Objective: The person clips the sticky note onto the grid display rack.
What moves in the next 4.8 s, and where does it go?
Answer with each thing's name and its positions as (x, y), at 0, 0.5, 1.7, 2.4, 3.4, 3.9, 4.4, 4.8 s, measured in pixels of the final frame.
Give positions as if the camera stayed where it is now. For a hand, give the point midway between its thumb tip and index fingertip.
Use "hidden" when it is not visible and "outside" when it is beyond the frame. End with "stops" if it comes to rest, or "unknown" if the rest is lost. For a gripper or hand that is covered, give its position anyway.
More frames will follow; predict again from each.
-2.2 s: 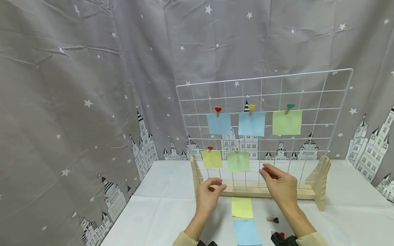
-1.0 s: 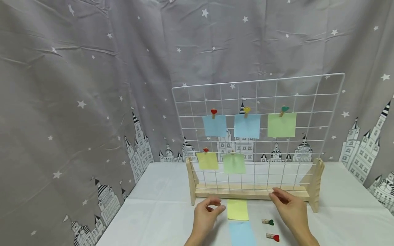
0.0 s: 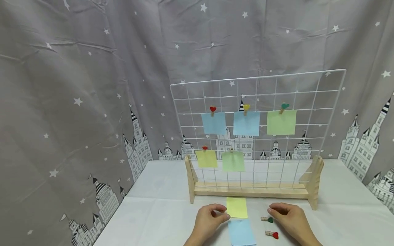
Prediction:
blue sticky note: (242, 232) (242, 230) (240, 232) (239, 231) (242, 227) (248, 220) (253, 211) (254, 204)
dark green heart clothespin: (267, 219) (267, 219) (266, 218) (266, 219) (273, 209) (272, 201) (270, 189) (269, 182)
left hand: (221, 212) (223, 221) (222, 220) (221, 218) (226, 211) (232, 204) (236, 196) (237, 190)
right hand: (260, 207) (260, 216) (261, 218) (260, 214) (264, 204) (264, 198) (261, 186) (262, 178)

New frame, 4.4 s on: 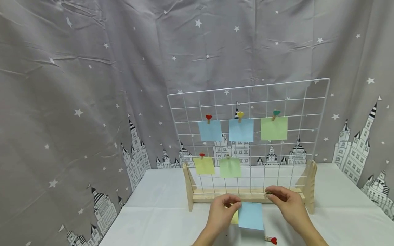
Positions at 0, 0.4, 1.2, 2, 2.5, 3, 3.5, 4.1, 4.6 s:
blue sticky note: (251, 216) (252, 208) (255, 198) (256, 186) (257, 182) (257, 178) (258, 175) (259, 171) (259, 169)
dark green heart clothespin: (267, 193) (266, 186) (266, 175) (261, 169) (259, 167) (260, 164) (260, 162) (259, 159) (260, 157)
left hand: (234, 201) (235, 195) (237, 186) (239, 175) (239, 171) (240, 167) (240, 165) (242, 160) (242, 159)
right hand: (258, 191) (259, 182) (259, 173) (255, 166) (253, 165) (254, 162) (255, 160) (255, 157) (255, 155)

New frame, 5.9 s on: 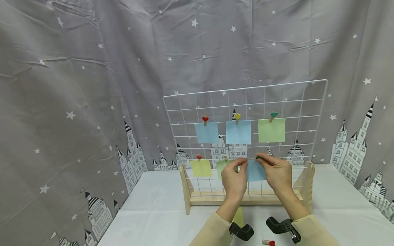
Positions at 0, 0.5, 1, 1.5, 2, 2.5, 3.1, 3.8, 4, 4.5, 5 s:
left hand: (240, 160) (240, 160) (238, 162) (236, 165) (232, 170) (223, 178) (213, 188) (213, 201) (213, 202) stops
right hand: (249, 155) (250, 155) (253, 155) (254, 158) (253, 160) (254, 163) (256, 171) (258, 188) (257, 193) (258, 202) (257, 217)

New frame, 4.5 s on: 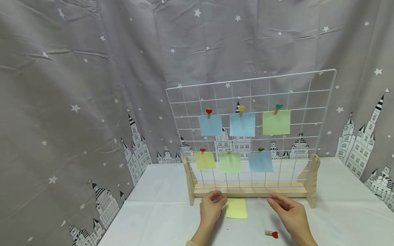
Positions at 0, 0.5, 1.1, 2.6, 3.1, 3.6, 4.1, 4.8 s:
yellow sticky note: (236, 208) (236, 208) (236, 208) (238, 210) (239, 207) (237, 208) (241, 208) (256, 210)
red heart clothespin: (272, 234) (272, 234) (272, 234) (272, 234) (272, 226) (273, 222) (277, 215) (283, 204)
left hand: (217, 195) (218, 197) (220, 199) (220, 202) (219, 201) (220, 199) (224, 198) (238, 196)
right hand: (261, 195) (260, 209) (259, 219) (266, 233) (266, 227) (264, 220) (267, 213) (272, 200)

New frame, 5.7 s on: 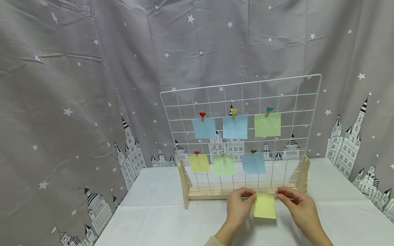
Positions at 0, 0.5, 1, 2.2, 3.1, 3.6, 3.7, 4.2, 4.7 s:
yellow sticky note: (265, 206) (273, 201) (280, 198) (283, 187) (281, 182) (283, 178) (284, 178) (284, 176) (282, 169)
red heart clothespin: (278, 193) (281, 187) (285, 182) (283, 172) (287, 166) (284, 162) (284, 161) (284, 157) (284, 154)
left hand: (248, 194) (255, 189) (262, 186) (264, 176) (263, 171) (264, 167) (265, 167) (266, 164) (265, 159)
right hand: (270, 190) (274, 182) (278, 177) (277, 167) (280, 162) (277, 159) (277, 158) (277, 155) (277, 151)

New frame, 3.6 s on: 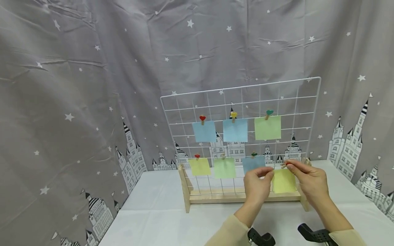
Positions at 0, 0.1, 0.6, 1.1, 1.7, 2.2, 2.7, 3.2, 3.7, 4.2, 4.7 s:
yellow sticky note: (284, 181) (286, 181) (285, 179) (283, 172) (284, 169) (285, 167) (284, 167) (283, 166) (282, 163) stops
red heart clothespin: (285, 165) (285, 164) (285, 160) (285, 156) (286, 156) (284, 154) stops
left hand: (265, 170) (267, 170) (267, 167) (266, 162) (267, 159) (266, 158) (265, 158) (264, 158) (265, 157) (265, 161) (264, 164)
right hand: (278, 162) (278, 161) (278, 158) (278, 154) (280, 152) (278, 151) (277, 150) (274, 151) stops

